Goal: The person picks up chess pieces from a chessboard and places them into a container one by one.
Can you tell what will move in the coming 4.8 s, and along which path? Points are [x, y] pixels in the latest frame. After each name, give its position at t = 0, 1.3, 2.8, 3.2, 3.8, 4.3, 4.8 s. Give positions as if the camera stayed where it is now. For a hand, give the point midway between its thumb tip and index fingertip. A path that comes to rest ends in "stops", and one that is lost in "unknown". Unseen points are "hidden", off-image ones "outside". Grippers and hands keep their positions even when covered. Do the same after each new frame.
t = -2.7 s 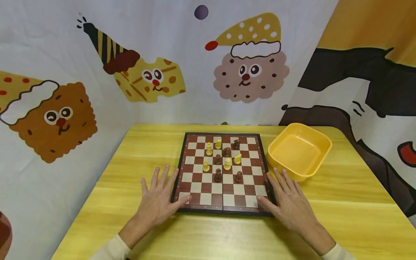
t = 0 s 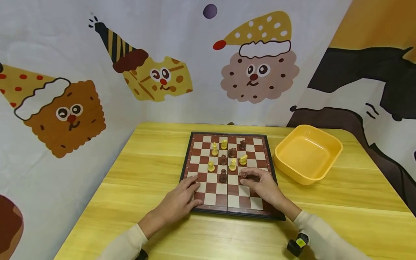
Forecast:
dark brown chess piece: [243, 176] [243, 176] [254, 168] [263, 163] [275, 158] [288, 154] [298, 151]
right hand: [242, 176] [243, 177] [257, 163] [263, 161] [278, 156] [290, 152] [300, 149]

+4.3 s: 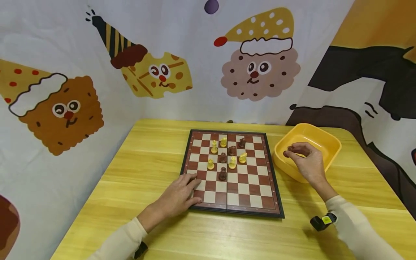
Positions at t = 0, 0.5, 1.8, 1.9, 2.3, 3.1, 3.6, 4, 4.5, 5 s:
dark brown chess piece: [288, 152] [297, 149] [294, 164] stops
right hand: [290, 150] [300, 148] [307, 143] [305, 142] [289, 141] [264, 143] [247, 152] [242, 155] stops

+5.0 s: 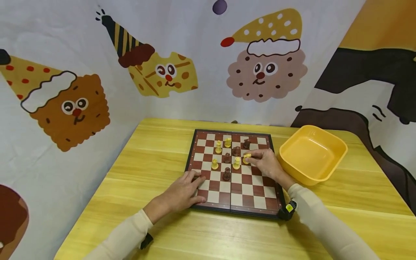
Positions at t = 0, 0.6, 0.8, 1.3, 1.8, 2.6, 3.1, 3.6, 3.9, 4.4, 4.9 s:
yellow chess knight: [246, 159] [251, 154] [254, 153] [257, 152] [263, 152] [281, 147] [289, 149] [291, 151] stops
right hand: [246, 157] [251, 153] [253, 151] [257, 150] [263, 150] [281, 145] [290, 146] [292, 148] [294, 145] [297, 142] [289, 139]

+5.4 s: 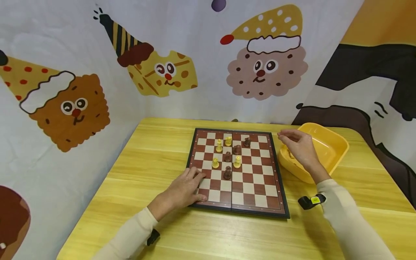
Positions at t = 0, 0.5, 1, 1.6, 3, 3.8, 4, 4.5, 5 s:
dark brown chess knight: [247, 142] [247, 142] [247, 142] [247, 142] [250, 139] [280, 140] [293, 141] [299, 147] [306, 170]
right hand: [281, 134] [265, 136] [252, 138] [248, 139] [250, 134] [283, 136] [296, 137] [302, 142] [305, 138]

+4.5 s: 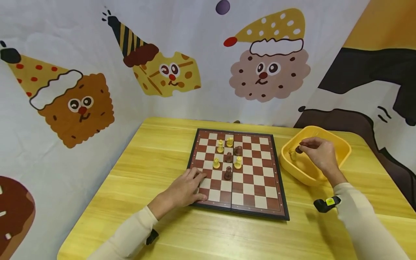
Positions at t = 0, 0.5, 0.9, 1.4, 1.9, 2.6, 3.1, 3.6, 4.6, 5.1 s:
dark brown chess knight: [300, 149] [306, 171] stops
yellow chess rook: [238, 163] [238, 163] [238, 163] [238, 163] [238, 163] [238, 163] [236, 162] [237, 159] [258, 152] [276, 148]
right hand: [303, 144] [306, 140] [302, 142] [290, 137] [266, 148] [239, 160] [237, 160] [238, 157] [259, 150] [277, 146]

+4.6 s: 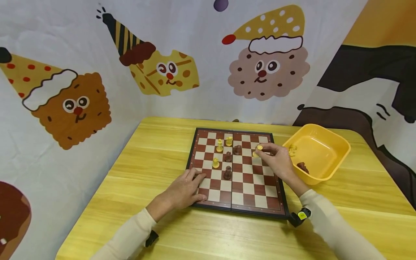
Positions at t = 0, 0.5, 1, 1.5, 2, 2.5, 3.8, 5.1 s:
yellow chess rook: [257, 151] [276, 147] [290, 145] [297, 145] hidden hidden hidden hidden
right hand: [258, 150] [277, 145] [292, 143] [301, 142] [300, 139] [297, 137] [238, 148] [237, 149]

